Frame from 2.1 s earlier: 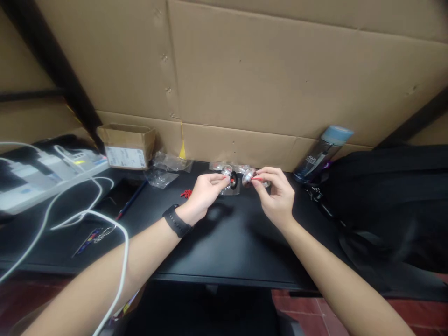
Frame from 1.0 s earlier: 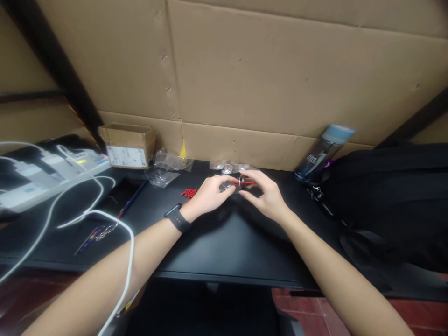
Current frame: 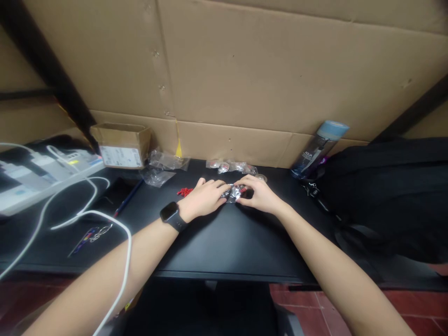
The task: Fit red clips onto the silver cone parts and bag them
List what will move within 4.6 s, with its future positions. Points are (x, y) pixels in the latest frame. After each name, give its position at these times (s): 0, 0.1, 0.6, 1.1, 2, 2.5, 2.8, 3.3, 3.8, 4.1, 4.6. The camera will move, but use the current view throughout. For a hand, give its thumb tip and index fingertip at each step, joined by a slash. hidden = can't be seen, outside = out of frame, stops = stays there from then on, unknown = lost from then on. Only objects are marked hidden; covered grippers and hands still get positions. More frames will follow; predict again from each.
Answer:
small clear plastic bag with parts: (230, 195) (229, 194) (228, 194) (221, 204) (218, 206) (219, 211) (218, 211) (224, 212) stops
left hand: (226, 199)/(231, 189) (224, 197)/(231, 190) (221, 199)/(229, 192) (219, 196)/(226, 195) (221, 196)/(227, 194) (222, 201)/(223, 198) (221, 197)/(220, 200) (228, 194)/(227, 196) (231, 193)/(231, 195) stops
right hand: (238, 199)/(233, 187) (238, 199)/(234, 186) (240, 198)/(234, 186) (238, 204)/(230, 192) (236, 205)/(232, 194) (238, 205)/(231, 193) (238, 204)/(232, 193) (237, 203)/(233, 190) (239, 209)/(235, 196) (241, 204)/(233, 195) (237, 197)/(235, 191)

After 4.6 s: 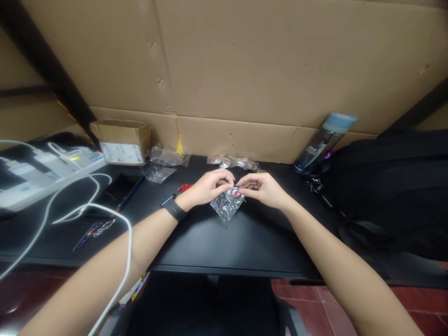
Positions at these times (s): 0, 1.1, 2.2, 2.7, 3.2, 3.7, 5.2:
small clear plastic bag with parts: (227, 205) (238, 199) (239, 199) (238, 200) (235, 199) stops
right hand: (238, 193)/(236, 187) (241, 191)/(239, 181) (243, 190)/(234, 189) (244, 195)/(238, 198) (242, 197)/(236, 197) (243, 197)/(235, 196) (247, 187)/(241, 185)

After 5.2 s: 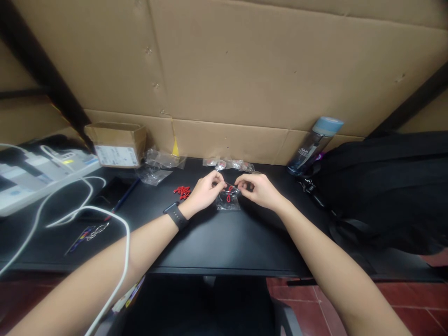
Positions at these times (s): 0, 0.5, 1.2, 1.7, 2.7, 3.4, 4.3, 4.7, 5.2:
small clear plastic bag with parts: (228, 198) (237, 200) (239, 198) (237, 194) (236, 185) (231, 191) (233, 186) (232, 183) (228, 186)
left hand: (225, 183)/(223, 184) (227, 185)/(225, 187) (227, 182)/(226, 184) (229, 179)/(225, 181) (231, 180)/(229, 180) (232, 183)/(229, 182) (230, 197)/(231, 177) (227, 183)/(225, 182) (225, 182)/(224, 180)
right hand: (242, 188)/(236, 187) (243, 181)/(245, 178) (247, 179)/(249, 179) (243, 177)/(250, 178) (248, 173)/(253, 171) (247, 175)/(249, 182) (244, 175)/(245, 178) (248, 170)/(249, 168) (236, 183)/(237, 171)

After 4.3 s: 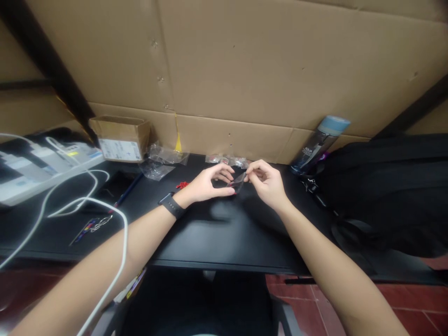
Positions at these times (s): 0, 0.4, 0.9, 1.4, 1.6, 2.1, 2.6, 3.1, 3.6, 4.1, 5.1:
small clear plastic bag with parts: (236, 183) (234, 180) (231, 183) (229, 186) (231, 188) (232, 192) (233, 192) (229, 192) (227, 184) (227, 175) (227, 175)
left hand: (233, 194)/(234, 174) (229, 180)/(228, 179) (227, 179)/(227, 178) (221, 180)/(222, 173) (220, 182)/(223, 180) (229, 200)/(235, 187) (233, 199)/(234, 200) (228, 198)/(233, 190) (222, 186)/(230, 181) (192, 169)/(201, 168) (193, 181)/(195, 181)
right hand: (247, 172)/(248, 175) (251, 167)/(252, 166) (239, 181)/(240, 168) (239, 184)/(238, 173) (240, 185)/(237, 183) (240, 188)/(233, 187) (239, 194)/(235, 193) (239, 199)/(238, 192) (236, 194)/(228, 186) (251, 181)/(248, 175) (259, 177)/(257, 167)

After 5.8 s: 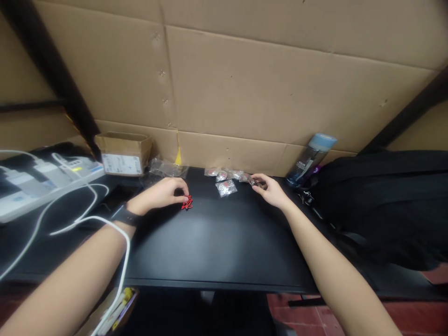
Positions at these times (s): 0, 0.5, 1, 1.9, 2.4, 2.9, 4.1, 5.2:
silver cone part: (256, 183) (250, 185) (242, 189) (222, 201) (222, 204) stops
red clip: hidden hidden (188, 201) (222, 208) (222, 206) (220, 207) stops
left hand: (189, 198)/(187, 197) (189, 200)/(188, 199) (191, 202)/(189, 203) (222, 209)/(218, 210) (221, 208)/(221, 210) (219, 206)/(221, 203) (221, 206)/(215, 200) (218, 206)/(217, 199)
right hand: (253, 187)/(251, 179) (246, 191)/(244, 181) (239, 197)/(237, 185) (224, 212)/(222, 194) (223, 215)/(221, 195) (223, 214)/(222, 193) (221, 219)/(226, 188) (223, 219)/(227, 187)

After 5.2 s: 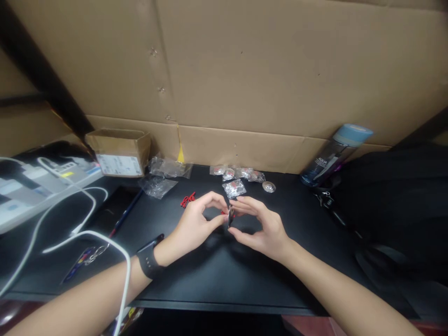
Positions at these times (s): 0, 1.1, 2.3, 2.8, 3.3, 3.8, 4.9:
silver cone part: (230, 216) (229, 209) (228, 214) (237, 215) (254, 201) stops
red clip: (225, 215) (225, 211) (235, 213) (241, 212) (258, 200) stops
left hand: (227, 216)/(226, 208) (230, 219)/(225, 194) (230, 227)/(230, 208) (232, 227)/(236, 204) (210, 199)/(214, 188) (195, 185)/(198, 179) (194, 197)/(197, 197)
right hand: (233, 232)/(238, 198) (235, 223)/(233, 201) (244, 212)/(241, 214) (246, 210)/(247, 211) (258, 200)/(259, 201) (267, 190)/(266, 185) (269, 190)/(267, 184)

